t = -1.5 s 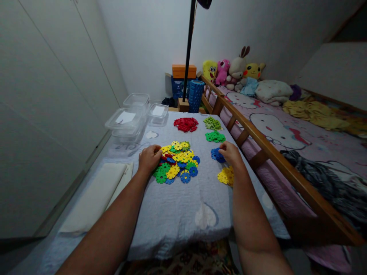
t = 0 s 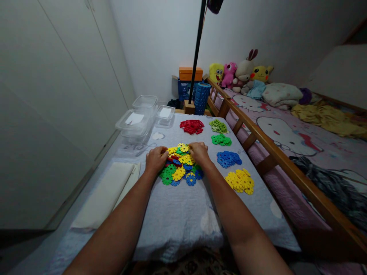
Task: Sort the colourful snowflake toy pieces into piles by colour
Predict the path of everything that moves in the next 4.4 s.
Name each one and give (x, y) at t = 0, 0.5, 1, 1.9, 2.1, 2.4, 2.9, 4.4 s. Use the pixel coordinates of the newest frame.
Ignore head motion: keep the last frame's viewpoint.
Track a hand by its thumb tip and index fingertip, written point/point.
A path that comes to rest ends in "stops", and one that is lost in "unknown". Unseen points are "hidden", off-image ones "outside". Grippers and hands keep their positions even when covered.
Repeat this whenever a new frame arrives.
yellow snowflake piece: hidden (192, 150) (210, 153) (237, 175) hidden hidden hidden hidden
right hand: (191, 150)/(187, 149) (193, 153)/(189, 150) (213, 152)/(211, 153) (240, 181)/(237, 180) (245, 173)/(240, 170) (242, 172)/(236, 168) (244, 172)/(237, 168) (194, 151)/(194, 145)

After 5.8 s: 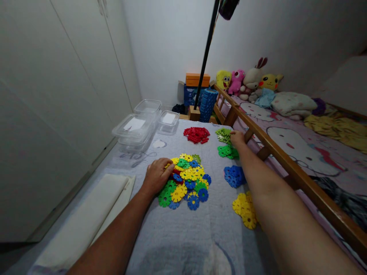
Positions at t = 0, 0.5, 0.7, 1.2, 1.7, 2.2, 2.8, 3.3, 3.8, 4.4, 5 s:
yellow snowflake piece: hidden hidden hidden hidden hidden hidden (186, 157) (185, 157) (217, 168) (257, 201) hidden
right hand: (230, 137)/(228, 134) (231, 144)/(227, 144) (228, 145)/(224, 145) (229, 145)/(225, 147) (230, 148)/(225, 148) (237, 144)/(231, 140) (195, 162)/(191, 158) (188, 158)/(186, 159) (218, 165)/(216, 169) (259, 200)/(256, 202) (210, 185)/(205, 182)

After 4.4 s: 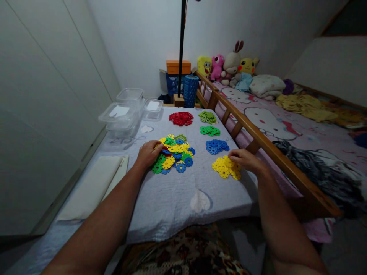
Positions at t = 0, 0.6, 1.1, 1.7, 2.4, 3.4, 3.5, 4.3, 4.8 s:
yellow snowflake piece: hidden hidden (177, 149) (210, 151) (216, 165) hidden hidden hidden hidden
yellow snowflake piece: hidden hidden hidden hidden hidden (167, 147) (167, 147) (218, 156) (232, 166)
right hand: (230, 159)/(229, 161) (193, 154)/(190, 153) (180, 152)/(178, 152) (213, 150)/(210, 150) (220, 166)/(215, 167) (170, 149)/(168, 148) (169, 150)/(168, 149) (220, 154)/(220, 156) (235, 171)/(233, 172)

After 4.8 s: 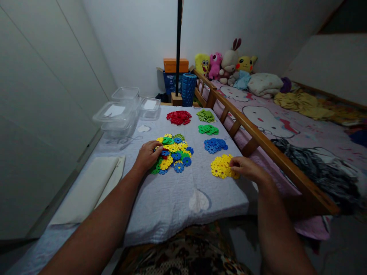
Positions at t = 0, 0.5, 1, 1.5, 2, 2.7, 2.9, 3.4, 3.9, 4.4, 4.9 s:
yellow snowflake piece: hidden hidden (183, 146) (182, 146) (185, 147) (233, 159) (234, 160) hidden hidden hidden hidden
blue snowflake piece: (190, 150) (190, 150) (190, 150) (190, 150) (190, 150) (190, 150) (190, 150) (190, 150) (191, 150) (196, 151) (211, 144)
right hand: (234, 170)/(232, 170) (226, 156)/(221, 155) (220, 152)/(216, 151) (185, 149)/(182, 147) (188, 147)/(185, 147) (234, 161)/(233, 162) (236, 162)/(234, 163) (227, 152)/(224, 153) (194, 150)/(188, 149) (201, 149)/(197, 149) (214, 141)/(211, 140)

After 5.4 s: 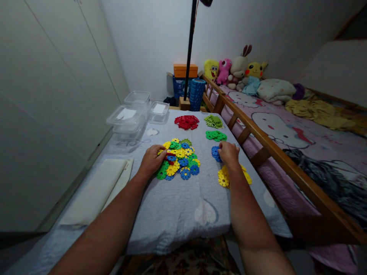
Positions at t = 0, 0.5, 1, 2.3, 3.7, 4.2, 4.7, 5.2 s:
blue snowflake piece: (194, 170) (194, 170) (194, 169) (230, 151) hidden hidden hidden hidden
green snowflake piece: hidden hidden hidden hidden (200, 151) (224, 134) hidden hidden
right hand: (221, 149)/(218, 148) (197, 162)/(194, 161) (195, 172)/(194, 166) (233, 149)/(231, 148) (202, 151)/(203, 150) (224, 131)/(224, 131) (226, 133)/(225, 133) (194, 153)/(191, 152)

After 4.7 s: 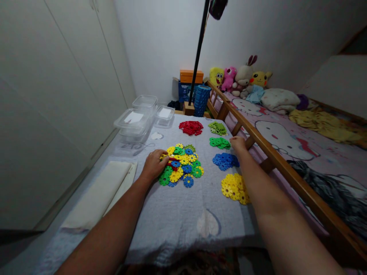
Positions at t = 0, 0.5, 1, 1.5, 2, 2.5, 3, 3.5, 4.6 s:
yellow snowflake piece: hidden (192, 159) (192, 159) (216, 171) (233, 181) hidden hidden hidden hidden
right hand: (230, 141)/(229, 140) (197, 160)/(195, 158) (194, 159)/(193, 157) (219, 170)/(218, 169) (235, 186)/(235, 185) (227, 174)/(224, 174) (198, 173)/(196, 169) (203, 171)/(200, 171) unknown

